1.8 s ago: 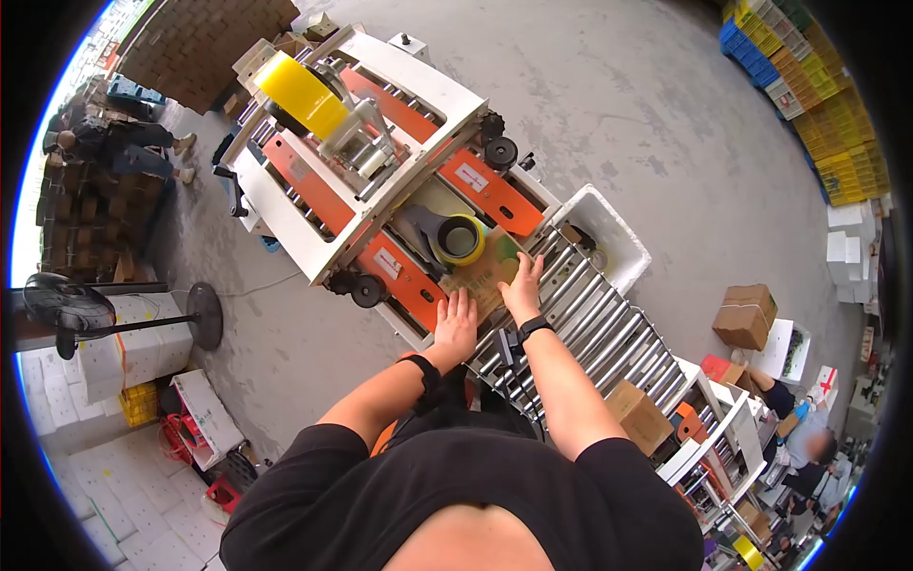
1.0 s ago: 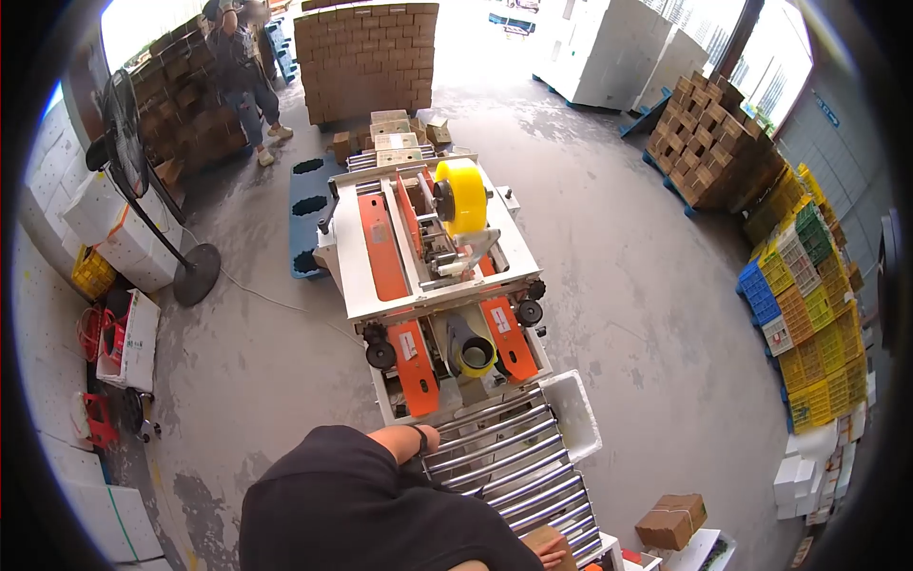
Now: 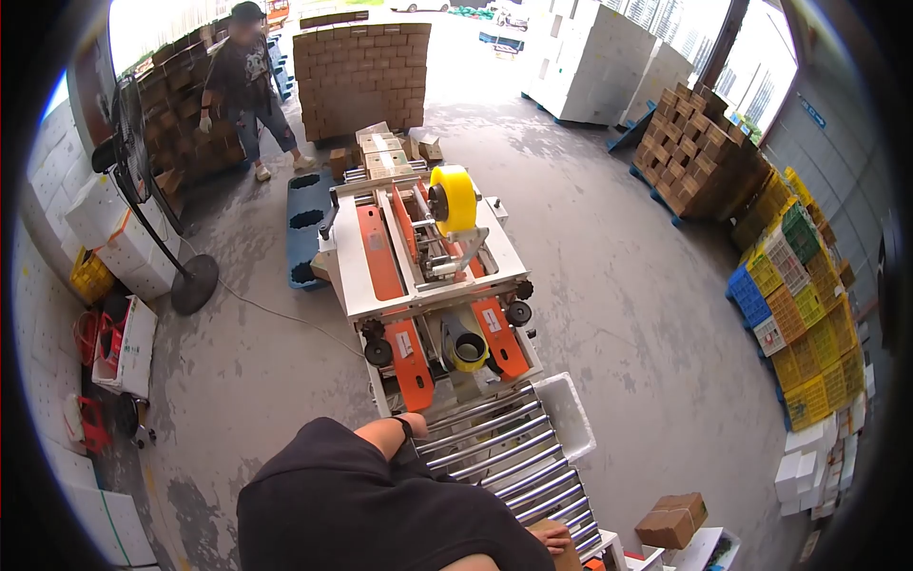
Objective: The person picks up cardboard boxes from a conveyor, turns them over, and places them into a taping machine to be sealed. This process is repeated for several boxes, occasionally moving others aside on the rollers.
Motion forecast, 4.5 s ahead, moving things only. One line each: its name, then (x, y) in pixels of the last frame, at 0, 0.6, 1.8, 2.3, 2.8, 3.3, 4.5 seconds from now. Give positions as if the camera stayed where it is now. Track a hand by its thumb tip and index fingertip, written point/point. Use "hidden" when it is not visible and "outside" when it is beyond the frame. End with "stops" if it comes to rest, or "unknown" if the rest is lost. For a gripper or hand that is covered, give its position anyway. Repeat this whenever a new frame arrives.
small cardboard box with green print: (553, 547) (557, 548) (538, 518) (537, 518) (536, 517) (538, 518) (465, 455)
right hand: (530, 534)/(568, 530) (528, 531)/(565, 523) (510, 506)/(541, 486) unknown

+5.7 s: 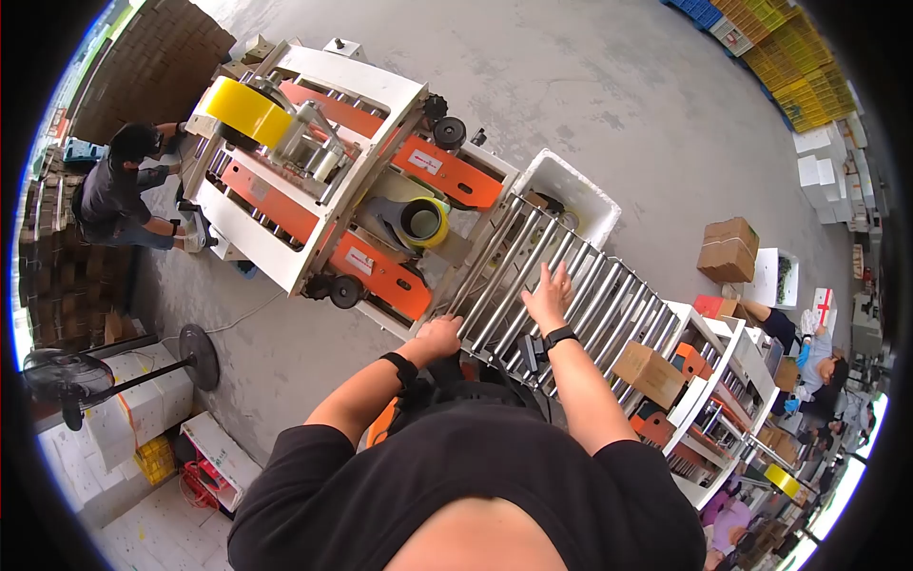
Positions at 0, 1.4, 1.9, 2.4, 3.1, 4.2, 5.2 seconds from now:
small cardboard box with green print: (649, 374) (540, 335) (528, 311) (449, 250) hidden hidden hidden
small cardboard box with green print: hidden (651, 375) (651, 375) (651, 375) (648, 368) (535, 306) (482, 266)
left hand: (453, 343)/(459, 320) (475, 347)/(477, 318) (481, 360)/(501, 332) (436, 319)/(436, 290) (485, 347)/(487, 330) (488, 364)/(503, 331) (459, 330)/(462, 295)
right hand: (525, 295)/(545, 265) (521, 352)/(510, 318) (540, 321)/(573, 302) (470, 260)/(496, 232) (621, 398)/(657, 351) (548, 335)/(572, 299) (499, 275)/(529, 252)

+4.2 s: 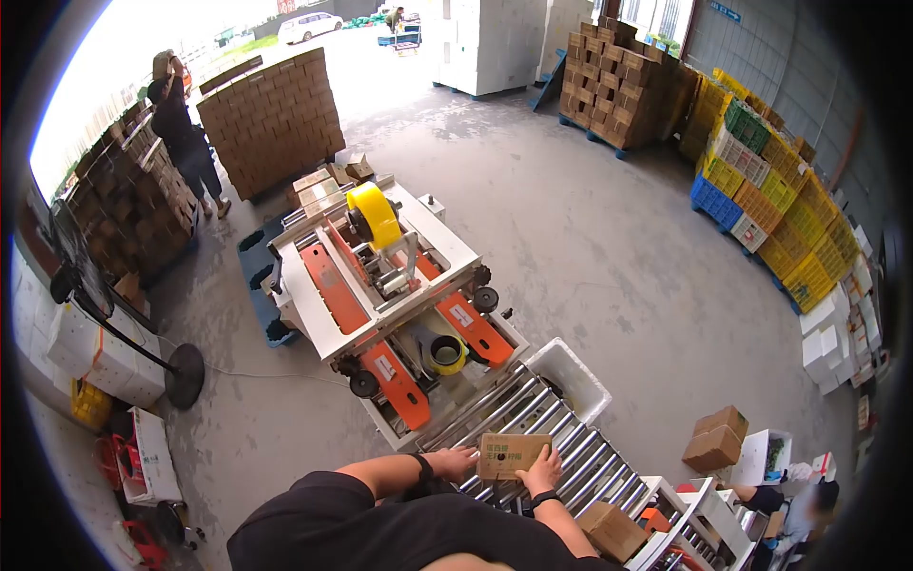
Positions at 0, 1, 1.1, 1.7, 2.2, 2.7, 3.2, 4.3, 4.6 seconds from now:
small cardboard box with green print: (514, 457) (478, 414) (470, 407) hidden hidden hidden hidden hidden hidden
small cardboard box with green print: (613, 531) (613, 531) (613, 531) (613, 531) (600, 524) (604, 521) (500, 478) (489, 429) (465, 401)
left hand: (459, 478)/(481, 457) (444, 443)/(457, 418) (441, 437)/(451, 412) (443, 455)/(450, 447) (465, 468)/(467, 463) (461, 474)/(463, 467) (462, 470)/(466, 458) (450, 451)/(467, 437) (433, 431)/(445, 409)
right hand: (518, 472)/(546, 446) (490, 418)/(521, 406) (483, 409)/(513, 396) (553, 466)/(562, 454) (570, 523)/(611, 508) (579, 528)/(611, 495) (484, 494)/(477, 471) (504, 434)/(530, 417) (479, 407)/(508, 386)

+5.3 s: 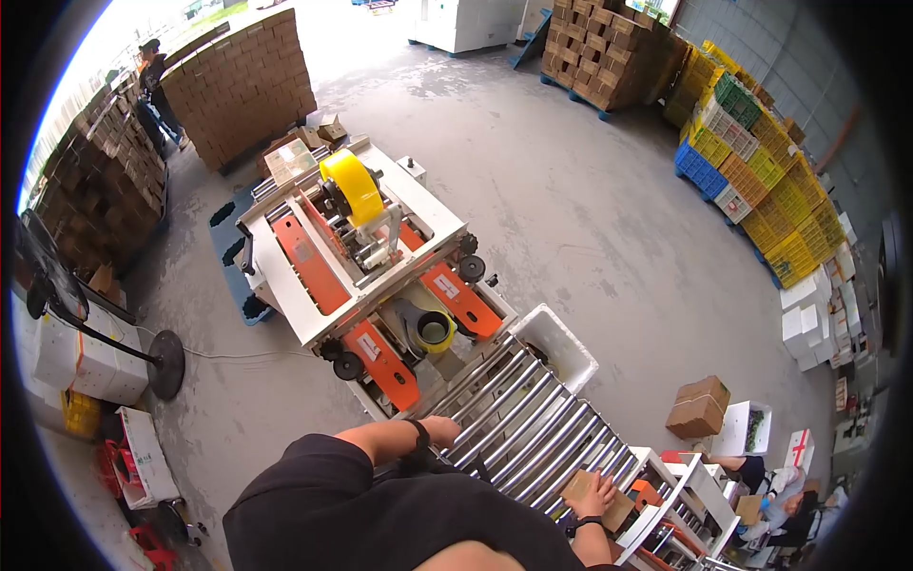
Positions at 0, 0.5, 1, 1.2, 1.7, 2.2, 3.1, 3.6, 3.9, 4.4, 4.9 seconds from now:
small cardboard box with green print: (598, 501) (581, 487) (533, 465) (517, 445) (501, 411) (447, 363) hidden hidden hidden hidden hidden
small cardboard box with green print: hidden hidden (612, 509) (612, 509) (612, 509) (612, 509) (599, 506) (596, 496) (548, 468) (493, 431) (486, 419)
left hand: (445, 443)/(447, 441) (441, 451)/(442, 448) (451, 454)/(454, 441) (451, 453)/(460, 432) (470, 453)/(491, 430) (436, 416)/(447, 389) (449, 439)/(447, 436) (435, 445)/(434, 441) (438, 445)/(438, 440) (446, 445)/(454, 428) (450, 450)/(474, 432)
right hand: (565, 504)/(601, 473) (560, 493)/(591, 459) (510, 487)/(508, 445) (500, 465)/(497, 430) (510, 428)/(542, 414) (471, 377)/(490, 349) (567, 508)/(594, 490) (583, 506)/(618, 478) (530, 480)/(557, 446) (510, 437)/(527, 408) (503, 422)/(524, 422)

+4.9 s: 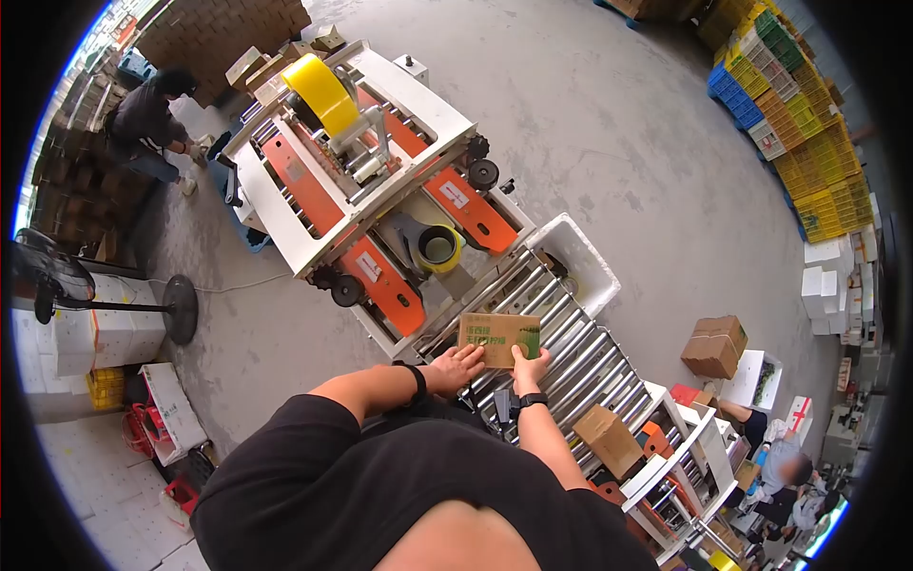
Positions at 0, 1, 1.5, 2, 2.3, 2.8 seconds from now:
small cardboard box with green print: (608, 440) (607, 432) (604, 440) (581, 423) (527, 375) (528, 344)
left hand: (457, 384)/(483, 363) (450, 371)/(454, 361) (460, 385)/(460, 377) (449, 387)/(449, 382) (451, 386)/(453, 377) (468, 393)/(498, 373)
right hand: (516, 348)/(538, 349) (603, 421)/(636, 409) (579, 465)/(608, 425) (555, 448)/(585, 409) (495, 403)/(483, 373) (529, 364)/(567, 347)

